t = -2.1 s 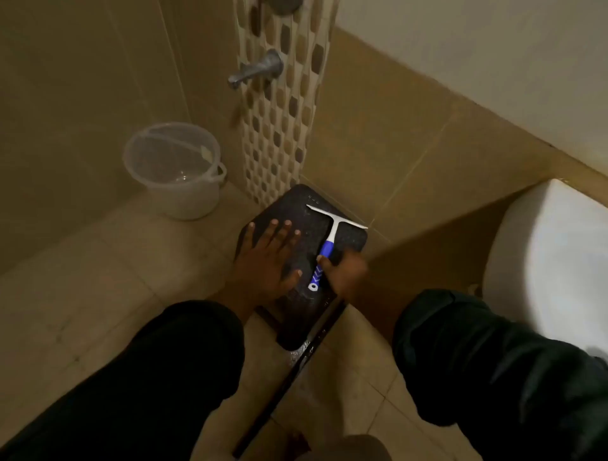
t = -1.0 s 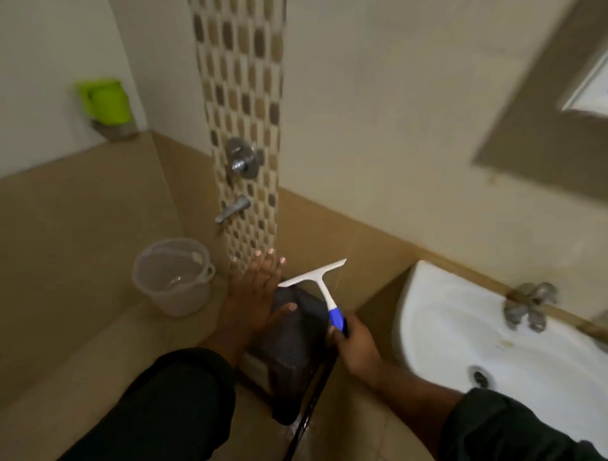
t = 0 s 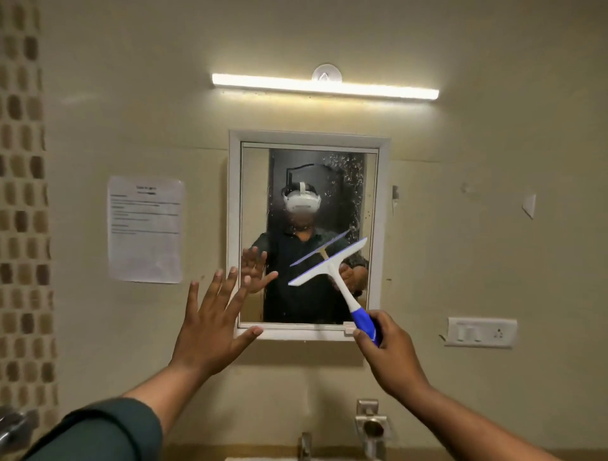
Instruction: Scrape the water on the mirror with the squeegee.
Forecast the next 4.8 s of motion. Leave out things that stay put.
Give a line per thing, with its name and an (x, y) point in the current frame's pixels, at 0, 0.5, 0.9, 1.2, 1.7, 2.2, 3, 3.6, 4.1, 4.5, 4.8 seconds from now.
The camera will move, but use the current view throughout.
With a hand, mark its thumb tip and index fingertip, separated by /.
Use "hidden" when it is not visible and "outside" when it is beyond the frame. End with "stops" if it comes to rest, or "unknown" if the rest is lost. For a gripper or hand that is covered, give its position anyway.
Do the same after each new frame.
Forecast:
white squeegee with blue handle: (346, 293) (332, 208) (284, 187) (271, 190) (272, 192) (279, 189) (343, 197) (393, 204) (404, 207) (320, 218) (300, 231)
left hand: (257, 324)/(243, 280) (276, 279)/(260, 237) (263, 244)/(246, 200) (260, 246)/(242, 203) (260, 243)/(241, 200) (272, 240)/(256, 196) (288, 241)/(275, 198) (303, 245)/(291, 201) (298, 246)/(285, 201) (302, 247)/(284, 199) (292, 252)/(276, 204)
right hand: (355, 333)/(357, 323) (341, 238)/(345, 217) (296, 210)/(300, 195) (289, 205)/(289, 184) (296, 197)/(290, 175) (307, 194)/(294, 175) (378, 208)/(369, 187) (424, 219)/(416, 198) (436, 223)/(427, 203) (354, 232)/(345, 206) (331, 242)/(321, 220)

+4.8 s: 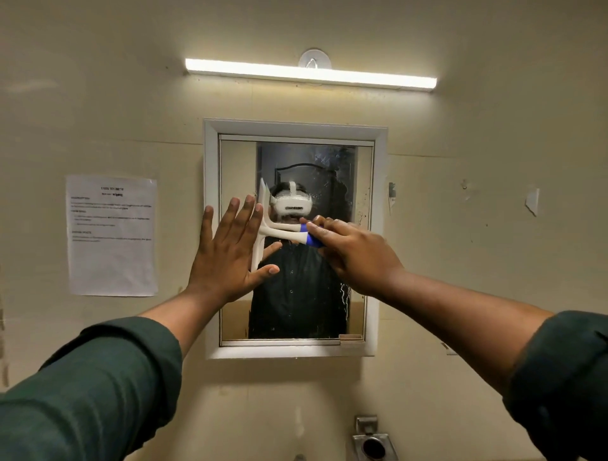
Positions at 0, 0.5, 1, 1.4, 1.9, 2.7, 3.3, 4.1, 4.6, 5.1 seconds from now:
white squeegee with blue handle: (288, 236) (301, 241) (362, 245) (395, 249) (342, 271) (340, 292) (388, 301) (343, 309) (277, 309) (325, 312)
left hand: (279, 260)/(258, 205) (277, 263)/(261, 209) (279, 266)/(262, 212) (285, 271)/(268, 218) (284, 274)/(266, 221) (289, 276)/(270, 223) (296, 279)/(277, 227) (293, 274)/(276, 224) (262, 276)/(246, 225) (272, 278)/(256, 227)
right hand: (323, 247)/(310, 222) (336, 252)/(323, 228) (399, 261)/(389, 237) (437, 267)/(425, 242) (381, 282)/(369, 258) (378, 308)/(364, 282) (430, 318)/(417, 294) (383, 325)/(371, 300) (310, 328)/(302, 299) (360, 336)/(351, 305)

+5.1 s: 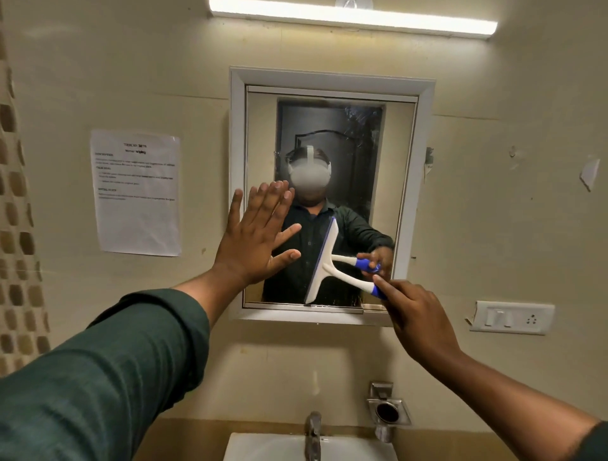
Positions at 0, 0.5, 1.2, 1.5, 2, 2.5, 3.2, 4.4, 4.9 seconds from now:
white squeegee with blue handle: (351, 280) (416, 295) (391, 138) (393, 131) (391, 177) (377, 281) (311, 240) (292, 311) (299, 345)
left hand: (300, 242)/(284, 189) (321, 246)/(305, 194) (314, 234)/(299, 180) (318, 222)/(302, 166) (324, 219)/(306, 163) (310, 222)/(296, 164) (291, 186)/(284, 139) (287, 205)/(274, 158) (278, 224)/(269, 177)
right hand: (387, 307)/(379, 275) (454, 328)/(448, 296) (404, 189)/(413, 149) (401, 173)/(413, 140) (399, 214)/(411, 185) (380, 324)/(394, 292) (308, 286)/(320, 256) (284, 359)/(298, 330) (293, 389)/(304, 362)

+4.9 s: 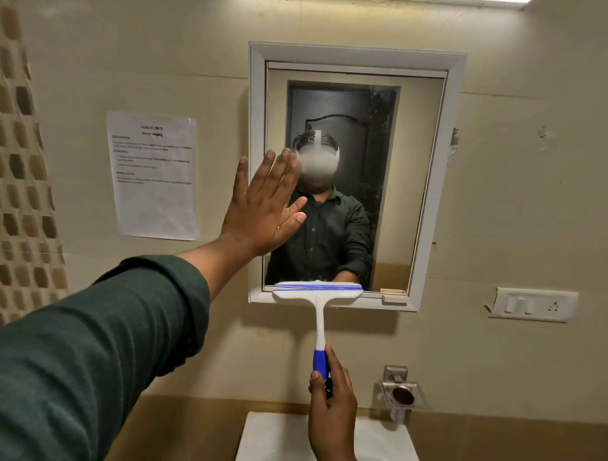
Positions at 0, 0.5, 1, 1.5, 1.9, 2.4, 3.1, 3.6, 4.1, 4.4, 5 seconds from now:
white squeegee with blue handle: (320, 328) (380, 224) (384, 295) (401, 292) (392, 151) (422, 231) (371, 140) (427, 157) (436, 174) (399, 214) (470, 218)
left hand: (300, 207)/(291, 158) (315, 206)/(306, 156) (335, 208)/(325, 158) (336, 209)/(323, 155) (343, 195)/(328, 140) (343, 193)/(326, 135) (337, 188)/(319, 130) (330, 195)/(314, 136) (333, 202)/(316, 143) (342, 211)/(326, 152) (355, 208)/(340, 149)
right hand: (315, 370)/(327, 345) (375, 270)/(390, 242) (384, 338)/(396, 313) (399, 338)/(410, 309) (408, 197)/(415, 165) (446, 276)/(445, 245) (407, 172)/(401, 137) (473, 186)/(462, 156) (485, 200)/(468, 171) (449, 230)/(423, 209) (534, 234)/(500, 212)

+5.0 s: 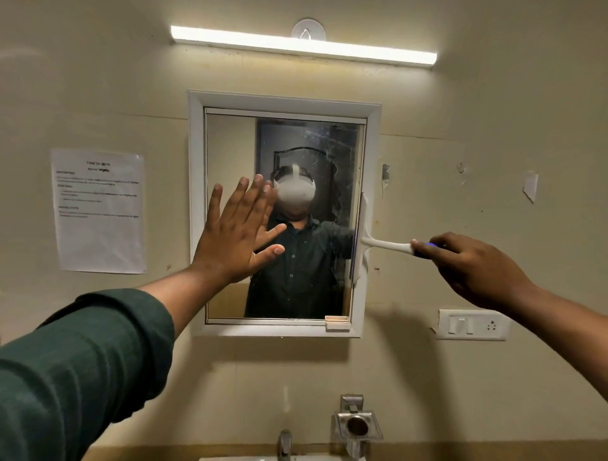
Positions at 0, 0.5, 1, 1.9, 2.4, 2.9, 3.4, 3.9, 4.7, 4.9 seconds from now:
white squeegee with blue handle: (391, 246) (350, 282) (390, 281) (288, 285) (299, 342) (316, 163) (325, 211) (327, 320) (294, 142) (295, 165)
left hand: (283, 240)/(268, 186) (281, 243)/(266, 190) (280, 247)/(264, 195) (238, 247)/(219, 193) (255, 248)/(239, 196) (245, 242)/(228, 192) (244, 246)/(227, 196) (249, 249)/(232, 199) (247, 243)/(231, 190) (263, 237)/(245, 185)
right hand: (444, 260)/(414, 241) (400, 291)/(374, 276) (447, 295)/(415, 277) (292, 324)/(299, 299) (294, 387)/(301, 361) (318, 212)/(330, 181) (327, 261)/(335, 230) (331, 383)/(327, 339) (340, 162)/(318, 132) (343, 180)/(319, 156)

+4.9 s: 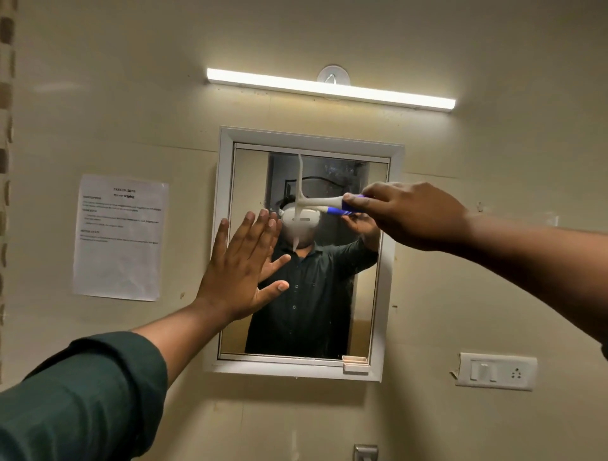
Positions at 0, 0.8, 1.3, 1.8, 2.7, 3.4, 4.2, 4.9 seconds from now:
white squeegee with blue handle: (323, 202) (412, 206) (283, 195) (269, 210) (317, 203) (294, 285) (297, 329) (272, 394)
left hand: (287, 273)/(271, 219) (288, 276)/(275, 222) (274, 291)/(258, 238) (268, 294)/(252, 239) (257, 296)/(239, 240) (243, 306)/(229, 249) (246, 307)/(230, 250) (238, 311)/(222, 255)
right hand: (371, 218)/(348, 194) (477, 211)/(441, 196) (340, 195)/(308, 177) (319, 210)/(288, 193) (339, 252)/(338, 215) (290, 338)/(301, 307) (292, 389)/(300, 354) outside/(269, 426)

